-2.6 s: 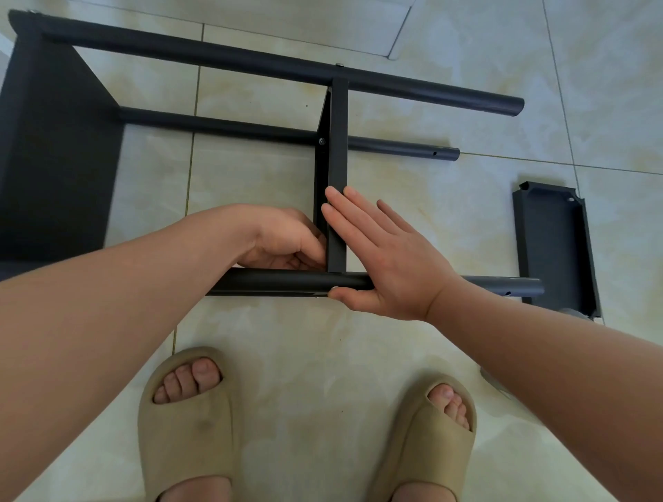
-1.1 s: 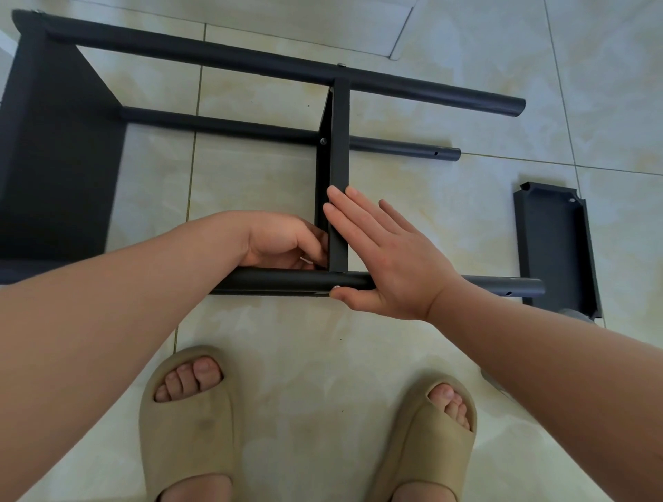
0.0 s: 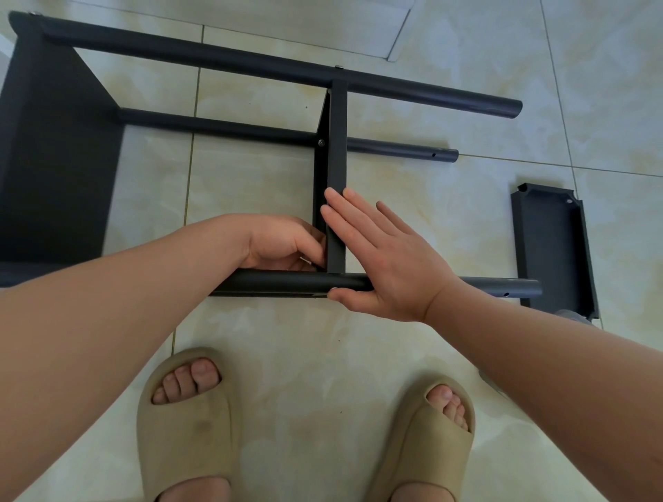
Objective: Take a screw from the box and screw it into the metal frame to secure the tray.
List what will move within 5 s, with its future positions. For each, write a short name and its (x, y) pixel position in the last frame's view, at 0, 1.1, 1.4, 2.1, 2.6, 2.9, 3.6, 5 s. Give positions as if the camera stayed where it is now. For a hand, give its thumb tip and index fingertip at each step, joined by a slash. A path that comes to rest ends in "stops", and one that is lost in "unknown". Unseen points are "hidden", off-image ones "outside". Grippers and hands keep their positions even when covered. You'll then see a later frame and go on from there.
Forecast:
left hand: (328, 275)/(340, 277) (324, 271)/(339, 277) (325, 270)/(338, 276) (323, 269)/(334, 274) (325, 267)/(336, 274) (319, 271)/(331, 270) (324, 260)/(338, 268) (322, 270)/(330, 276)

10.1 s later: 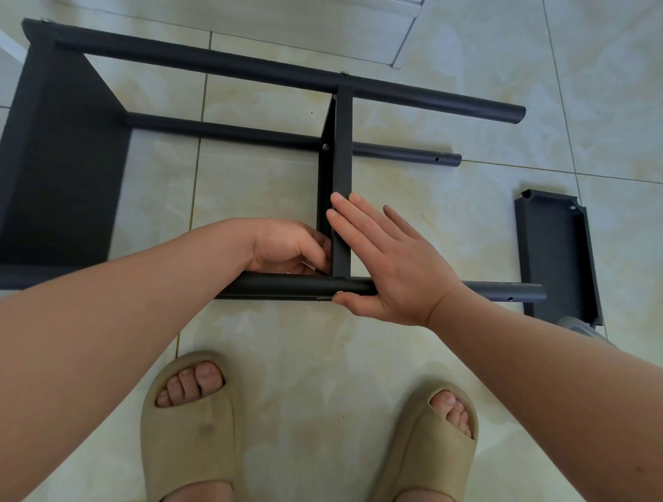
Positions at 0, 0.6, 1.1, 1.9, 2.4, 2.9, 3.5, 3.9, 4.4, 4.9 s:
black metal shelf frame: (331, 183) (331, 183) (331, 183) (331, 183) (331, 183) (336, 195) (336, 163) (361, 41) outside (308, 41)
left hand: (326, 276)/(342, 277) (324, 275)/(338, 275) (327, 275)/(334, 281) (326, 273)/(336, 278) (297, 248)/(322, 249) (385, 137)/(390, 99) (364, 48)/(386, 20) outside unknown
right hand: (332, 290)/(336, 209) (333, 290)/(337, 210) (332, 290)/(336, 210) (333, 290)/(336, 210) (333, 291)/(333, 210) (391, 295)/(389, 256) (422, 267)/(427, 255) (600, 156)/(591, 108) unknown

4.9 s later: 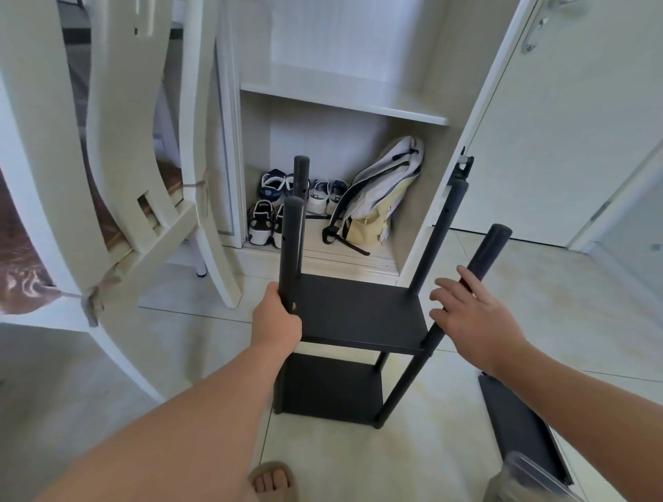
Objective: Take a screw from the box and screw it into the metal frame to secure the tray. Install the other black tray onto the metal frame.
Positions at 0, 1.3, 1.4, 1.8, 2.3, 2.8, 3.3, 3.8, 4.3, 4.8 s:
black tray with notched corners: (521, 430) (521, 430) (521, 430) (521, 430) (521, 430) (518, 425) (524, 414) (654, 396) outside (467, 101)
left hand: (289, 316)/(290, 294) (312, 328)/(291, 329) (332, 353)/(307, 347) (457, 420)/(437, 392) (511, 449)/(494, 432) (509, 434)/(507, 440) (502, 408)/(504, 400) (595, 376)/(597, 381) outside (413, 88)/(418, 67)
right hand: (465, 323)/(452, 317) (445, 332)/(456, 310) (451, 345)/(465, 319) (510, 407)/(523, 373) (565, 461)/(574, 433) (537, 446)/(550, 437) (548, 437)/(553, 436) outside outside (618, 142)/(608, 144)

